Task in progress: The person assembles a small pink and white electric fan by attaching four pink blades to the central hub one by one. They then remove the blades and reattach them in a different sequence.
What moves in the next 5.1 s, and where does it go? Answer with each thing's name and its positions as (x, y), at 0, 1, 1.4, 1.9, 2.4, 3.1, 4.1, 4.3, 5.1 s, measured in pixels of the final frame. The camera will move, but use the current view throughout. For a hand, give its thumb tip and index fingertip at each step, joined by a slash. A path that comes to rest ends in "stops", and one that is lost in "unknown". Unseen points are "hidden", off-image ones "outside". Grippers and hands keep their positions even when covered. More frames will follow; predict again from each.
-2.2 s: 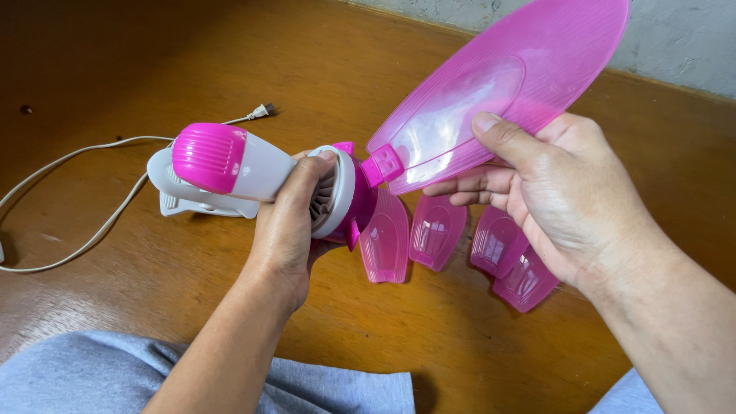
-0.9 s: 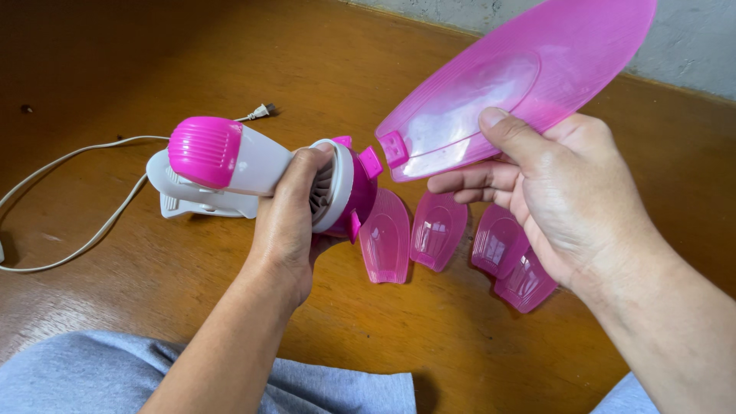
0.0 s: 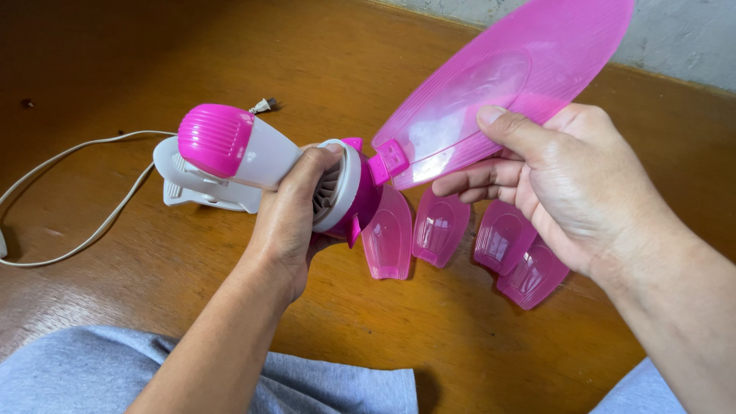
pink and white clip fan body: (262, 159) (250, 159) (261, 157) (257, 158) (254, 164) (261, 181) (247, 185) (264, 177) (271, 172)
translucent pink fan blade: (500, 86) (515, 97) (500, 91) (501, 93) (499, 98) (497, 129) (417, 71) (422, 80) (405, 121)
translucent pink fan blade: (504, 235) (504, 235) (504, 235) (504, 235) (504, 235) (504, 235) (504, 235) (504, 235) (469, 197)
left hand: (333, 146)/(349, 165) (318, 136)/(333, 156) (326, 137)/(340, 155) (321, 142)/(334, 159) (320, 144)/(331, 164) (325, 164)/(334, 176) (324, 171)/(319, 164) (332, 173)/(291, 155) (349, 177)/(322, 179)
right hand: (484, 107)/(451, 125) (473, 143)/(443, 148) (469, 127)/(443, 144) (455, 139)/(422, 151) (437, 151)/(412, 157) (426, 160)/(412, 179) (522, 221)/(515, 226) (515, 236)/(521, 230) (500, 226)/(499, 229)

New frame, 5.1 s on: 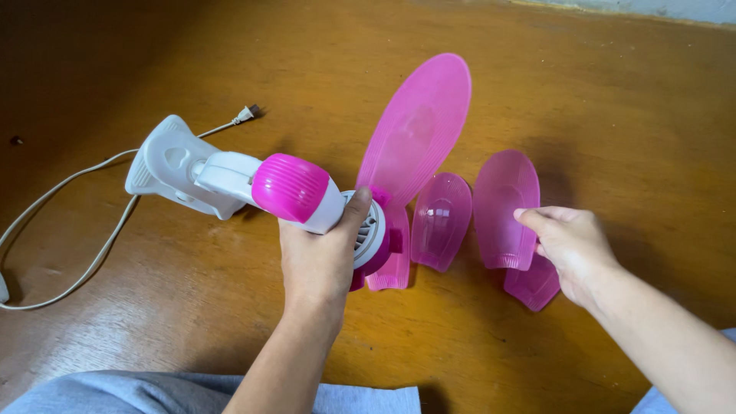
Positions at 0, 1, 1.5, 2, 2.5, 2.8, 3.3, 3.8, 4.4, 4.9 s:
pink and white clip fan body: (287, 195) (274, 201) (288, 212) (285, 213) (282, 216) (269, 221) (272, 222) (270, 226) (254, 223) (250, 215)
translucent pink fan blade: (416, 127) (292, 117) (293, 130) (311, 119) (323, 116) (312, 113) (319, 111) (315, 112) (296, 104) (304, 115)
translucent pink fan blade: (506, 209) (570, 217) (566, 111) (482, 100) (469, 99) (497, 81) (480, 88) (518, 68) (477, 84) (426, 95)
left hand: (368, 191)/(339, 194) (343, 170)/(325, 178) (361, 181)/(349, 183) (359, 183)/(345, 173) (360, 199)/(343, 176) (347, 193)/(332, 176) (353, 200)/(340, 180) (351, 201)/(336, 179) (336, 194)/(327, 171) (336, 199)/(335, 181)
right hand: (518, 215)/(517, 217) (546, 157)/(485, 182) (535, 105)/(536, 92) (471, 98)/(465, 79) (463, 96)/(453, 80) (490, 87)/(483, 65) (468, 96)/(461, 75) (491, 87)/(489, 62) (475, 73)/(477, 46) (446, 75)/(436, 57)

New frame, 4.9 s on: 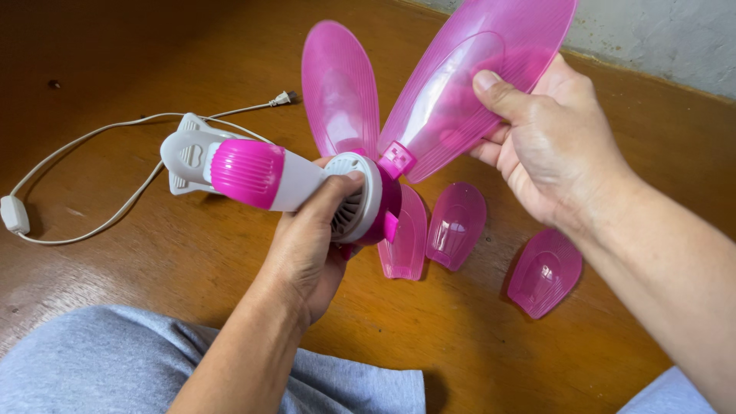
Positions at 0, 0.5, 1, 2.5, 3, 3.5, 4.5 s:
pink and white clip fan body: (270, 177) (270, 184) (294, 176) (315, 190) (295, 160) (332, 205) (291, 159)
translucent pink fan blade: (339, 90) (329, 101) (355, 109) (332, 143) (339, 115) (339, 155) (277, 202)
translucent pink fan blade: (475, 78) (469, 79) (500, 120) (467, 120) (478, 97) (474, 145) (384, 96)
left hand: (356, 177)/(356, 161) (356, 174)/(359, 169) (379, 192)/(381, 187) (407, 223)/(372, 172) (388, 159)/(381, 168) (426, 245)/(400, 189) (379, 152)/(353, 131)
right hand: (485, 75)/(478, 56) (467, 81)/(452, 67) (496, 128)/(481, 117) (464, 121)/(456, 113) (471, 101)/(459, 95) (471, 139)/(457, 145) (527, 260)/(541, 262)

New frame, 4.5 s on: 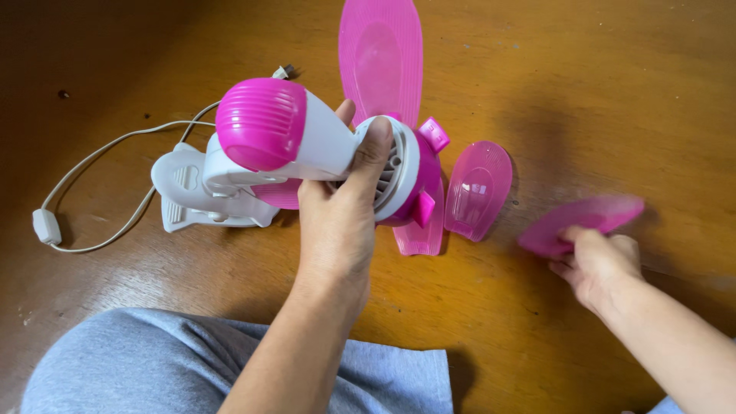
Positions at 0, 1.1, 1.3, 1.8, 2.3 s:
pink and white clip fan body: (287, 144) (303, 154) (297, 152) (298, 149) (302, 147)
translucent pink fan blade: (381, 58) (394, 59) (389, 55) (396, 61) (400, 63)
translucent pink fan blade: (581, 223) outside hidden hidden hidden
left hand: (381, 123)/(353, 105) (402, 126)/(389, 128) (393, 124)/(385, 125) (394, 124)/(393, 126) (395, 123)/(395, 130)
right hand: (561, 223)/(577, 222) (522, 97)/(517, 80) (523, 90)/(517, 70) (519, 84)/(509, 70) (522, 96)/(510, 78)

